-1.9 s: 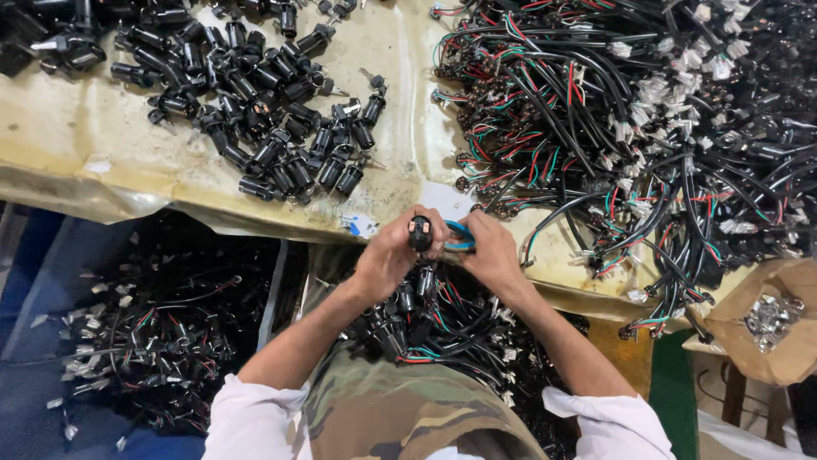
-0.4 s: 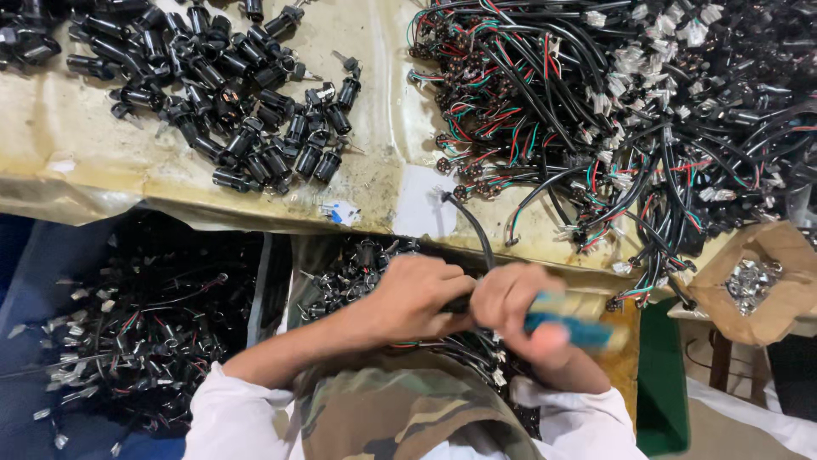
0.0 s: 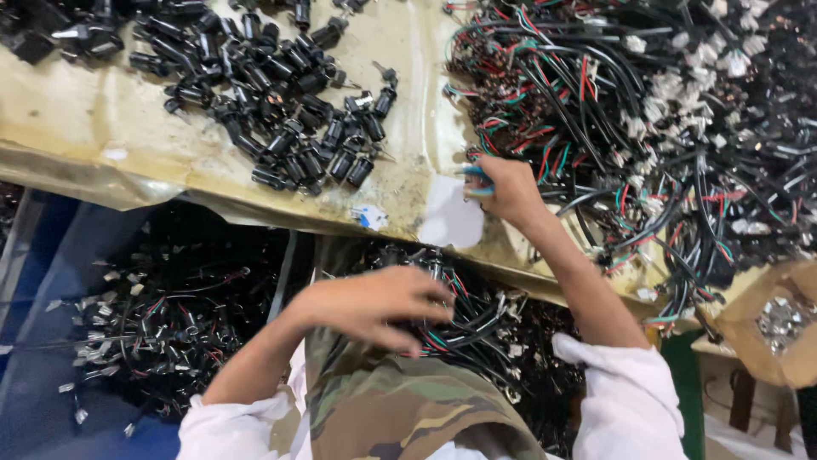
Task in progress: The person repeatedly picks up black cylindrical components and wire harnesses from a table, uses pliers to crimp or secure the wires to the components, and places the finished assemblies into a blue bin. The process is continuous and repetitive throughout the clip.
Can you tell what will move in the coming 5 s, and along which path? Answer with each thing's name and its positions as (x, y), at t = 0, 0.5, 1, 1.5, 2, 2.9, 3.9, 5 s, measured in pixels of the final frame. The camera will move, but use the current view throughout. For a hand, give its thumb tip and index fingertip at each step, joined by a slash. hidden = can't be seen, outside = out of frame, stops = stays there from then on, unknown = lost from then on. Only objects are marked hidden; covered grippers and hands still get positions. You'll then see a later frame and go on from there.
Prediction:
blue-handled pliers: (477, 181) (447, 234) (499, 238) (497, 281) (511, 303) (610, 324) (444, 229) (591, 317)
black cylindrical switch: (359, 171) (396, 184) (429, 250) (446, 279) (461, 307) (463, 324) hidden hidden
black wire harness: hidden hidden (474, 243) (452, 232) (463, 233) (493, 260) hidden hidden
black cylindrical switch: (384, 102) (384, 102) (384, 102) (384, 102) (384, 102) (384, 102) (400, 141) (477, 324)
black wire harness: hidden hidden hidden hidden hidden hidden (522, 198) (477, 250)
left hand: (413, 334)/(437, 299) (406, 197)/(391, 175) (452, 270)/(455, 256) (457, 305)/(463, 279) (464, 331)/(463, 312) (467, 348)/(472, 325) (421, 152)/(400, 132) (474, 334)/(461, 318)
right hand: (465, 190)/(471, 176) (454, 246)/(458, 221) (468, 246)/(476, 232) (456, 275)/(478, 265) (484, 307)/(481, 292) (575, 318)/(556, 309) (458, 247)/(452, 218) (624, 344)/(553, 324)

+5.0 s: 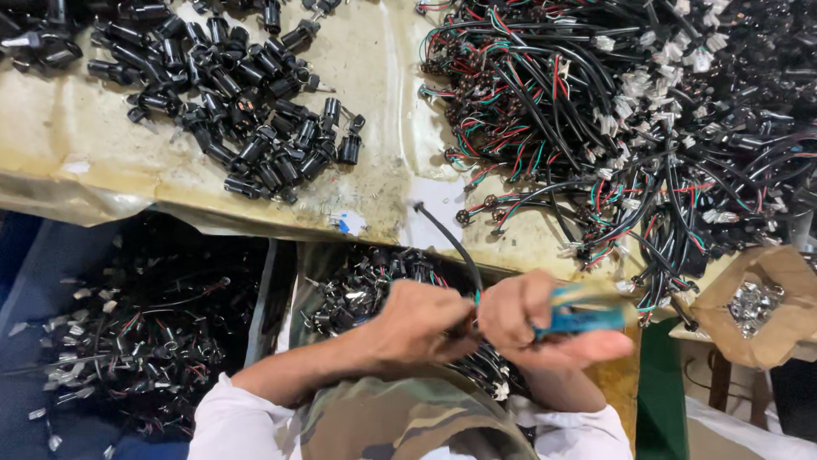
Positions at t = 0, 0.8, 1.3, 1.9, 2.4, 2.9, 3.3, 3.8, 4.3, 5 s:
blue-handled pliers: (574, 314) (489, 207) (431, 214) (531, 307) (597, 326) (563, 260) (519, 185) (480, 217) (442, 228) (484, 289)
black cylindrical switch: (349, 148) (349, 148) (377, 152) (447, 281) (460, 323) (424, 328) hidden hidden hidden hidden
black wire harness: hidden hidden (495, 188) (409, 189) (460, 258) (474, 279) hidden hidden hidden hidden
black cylindrical switch: hidden hidden hidden hidden hidden hidden hidden (292, 163) (398, 205) (433, 292)
black wire harness: hidden hidden hidden hidden hidden hidden hidden hidden (513, 192) (438, 225)
left hand: (462, 333)/(448, 318) (403, 321)/(421, 281) (380, 173)/(369, 150) (451, 297)/(457, 281) (472, 333)/(462, 317) (442, 346)/(458, 325) (418, 364)/(445, 338) (343, 186)/(326, 162) (407, 215)/(399, 182) (445, 322)/(445, 302)
right hand: (607, 341)/(538, 322) (454, 207)/(463, 201) (446, 231)/(440, 207) (508, 286)/(509, 268) (617, 333)/(559, 321) (543, 239)/(544, 247) (500, 193)/(514, 184) (461, 221)/(471, 207) (442, 244)/(452, 215) (463, 307)/(468, 285)

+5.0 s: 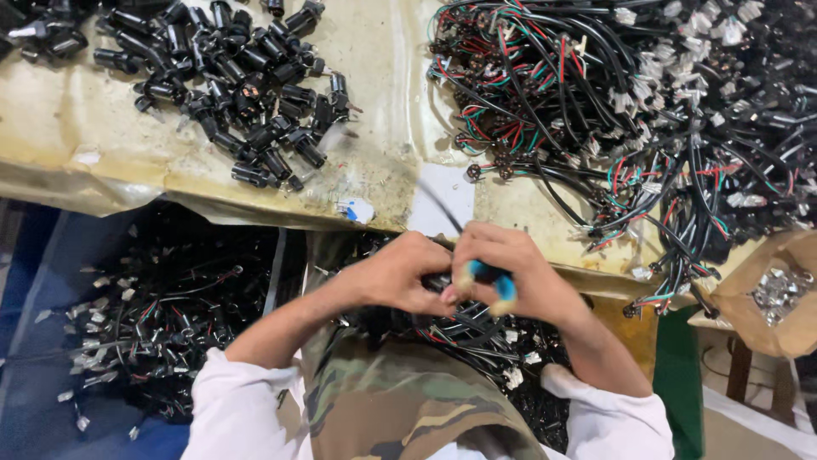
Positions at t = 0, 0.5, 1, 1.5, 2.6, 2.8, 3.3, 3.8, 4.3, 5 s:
blue-handled pliers: (490, 279) (600, 325) (556, 176) (475, 217) (491, 281) (506, 267) (575, 307) (546, 172) (502, 209) (462, 221)
black cylindrical switch: (438, 281) (479, 327) hidden hidden hidden hidden hidden hidden hidden hidden
black wire harness: (444, 212) (464, 257) (483, 292) hidden hidden hidden hidden hidden hidden hidden
black cylindrical switch: hidden hidden hidden (298, 111) (445, 287) (443, 266) (471, 320) hidden hidden hidden
black wire harness: hidden hidden hidden (556, 198) (438, 211) (463, 191) (485, 239) hidden hidden hidden
black cylindrical switch: hidden hidden hidden hidden (345, 87) (345, 87) (345, 87) (345, 87) (352, 92) (417, 202)
black wire harness: hidden hidden hidden hidden hidden hidden hidden hidden (564, 196) (484, 161)
left hand: (450, 312)/(450, 292) (478, 342)/(475, 318) (429, 369)/(462, 353) (348, 128)/(325, 104) (453, 306)/(460, 289) (459, 281)/(450, 264) (483, 340)/(471, 314) (413, 325)/(446, 297) (346, 105)/(355, 82) (421, 200)/(439, 184)
right hand: (468, 297)/(474, 274) (627, 359)/(558, 342) (514, 187)/(525, 188) (462, 227)/(468, 209) (460, 290)/(457, 270) (475, 259)/(493, 261) (590, 320)/(539, 316) (525, 179)/(552, 172) (500, 210)/(501, 196) (450, 223)/(465, 212)

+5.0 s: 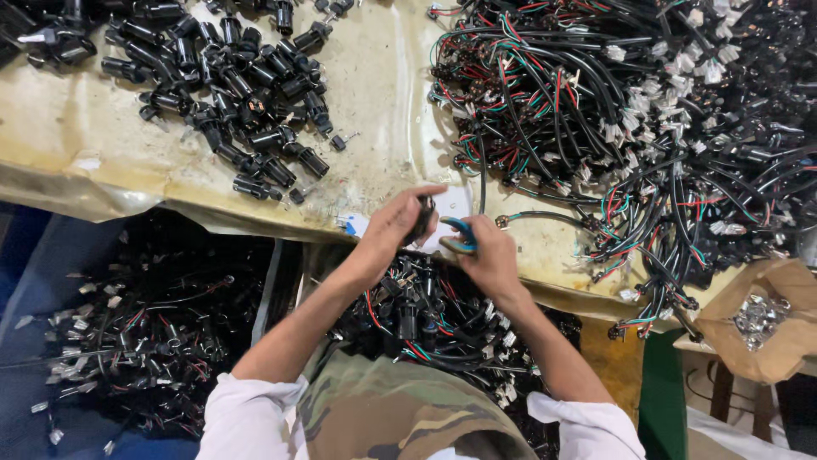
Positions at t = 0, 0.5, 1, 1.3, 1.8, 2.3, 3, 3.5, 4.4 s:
blue-handled pliers: (460, 236) (488, 277) (585, 338) (543, 206) (490, 230) (491, 242) (661, 238) (496, 283) (506, 339)
black cylindrical switch: (420, 217) (436, 274) (476, 332) (457, 298) (426, 244) (426, 244) (426, 244) (426, 244) hidden
black wire harness: (483, 179) (420, 232) (462, 267) (502, 332) hidden hidden hidden hidden hidden
black cylindrical switch: (311, 161) (311, 161) (311, 161) (311, 161) (316, 161) (399, 195) (446, 256) (453, 283) hidden
black wire harness: hidden hidden hidden hidden (558, 236) (554, 224) (598, 241) (472, 211) (490, 214)
left hand: (423, 215)/(439, 199) (452, 304)/(457, 284) (490, 348)/(481, 322) (424, 372)/(458, 358) (319, 173)/(335, 142) (407, 216)/(409, 181) (461, 275)/(467, 254) (462, 308)/(456, 285) (449, 264)/(462, 246)
right hand: (448, 238)/(463, 227) (445, 273)/(456, 267) (597, 357)/(544, 344) (511, 221)/(525, 206) (475, 235)/(486, 223) (484, 249)/(495, 235) (604, 204)/(613, 206) (459, 277)/(478, 267) (489, 334)/(499, 328)

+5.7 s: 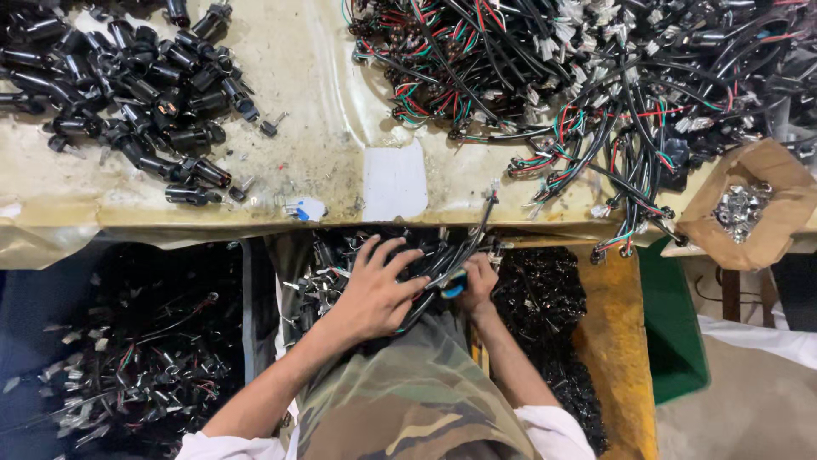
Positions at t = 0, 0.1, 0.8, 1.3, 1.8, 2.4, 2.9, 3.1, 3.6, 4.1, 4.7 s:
blue-handled pliers: (454, 285) (459, 286) (635, 92) (564, 62) (502, 44) (504, 138) (382, 209) (400, 189) (419, 186) (425, 190) (495, 164)
left hand: (412, 299)/(425, 283) (407, 300)/(421, 284) (394, 313)/(416, 300) (398, 311)/(419, 293) (402, 307)/(419, 289) (403, 310)/(420, 288) (224, 153)/(138, 117) (255, 118)/(187, 81) (129, 20)/(99, 20) outside (221, 74)/(213, 29)
right hand: (447, 276)/(459, 266) (448, 291)/(465, 273) (633, 102)/(645, 88) (545, 66)/(575, 39) (505, 59)/(517, 37) (516, 146)/(519, 126) (395, 225)/(393, 193) (400, 198)/(402, 176) (413, 181)/(422, 171) (423, 191)/(429, 175) (471, 155)/(483, 145)

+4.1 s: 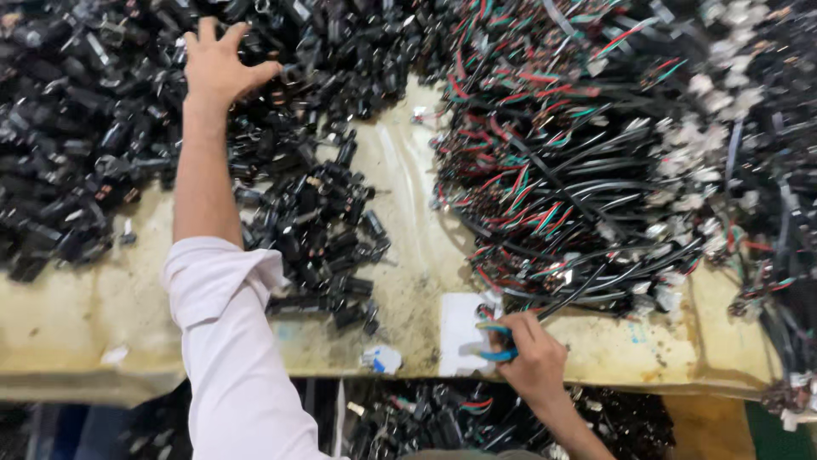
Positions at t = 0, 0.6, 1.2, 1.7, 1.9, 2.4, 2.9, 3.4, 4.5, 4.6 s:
blue-handled pliers: (497, 341) (581, 338) (462, 347) (460, 338) (461, 348) (524, 388) (530, 452) outside (483, 330) (482, 338)
black cylindrical switch: hidden hidden (355, 157) (413, 267) (431, 329) (433, 383) outside outside hidden hidden
black wire harness: hidden hidden (532, 282) (516, 281) (518, 288) (543, 339) (464, 382) (522, 416) hidden hidden
black cylindrical switch: hidden hidden hidden hidden hidden hidden hidden hidden (416, 369) (427, 389)
left hand: (280, 77)/(248, 35) (308, 222)/(306, 181) (389, 182)/(374, 172) (420, 284)/(405, 253) (431, 347)/(436, 310) (442, 379)/(453, 377) outside/(482, 452) outside (430, 381)/(412, 358) (448, 400)/(428, 370)
right hand: (494, 341)/(502, 327) (553, 324)/(567, 316) (455, 347)/(473, 328) (471, 352)/(471, 332) (464, 352)/(475, 338) (498, 388)/(509, 383) outside/(500, 458) outside (484, 345)/(492, 327) (477, 347)/(490, 335)

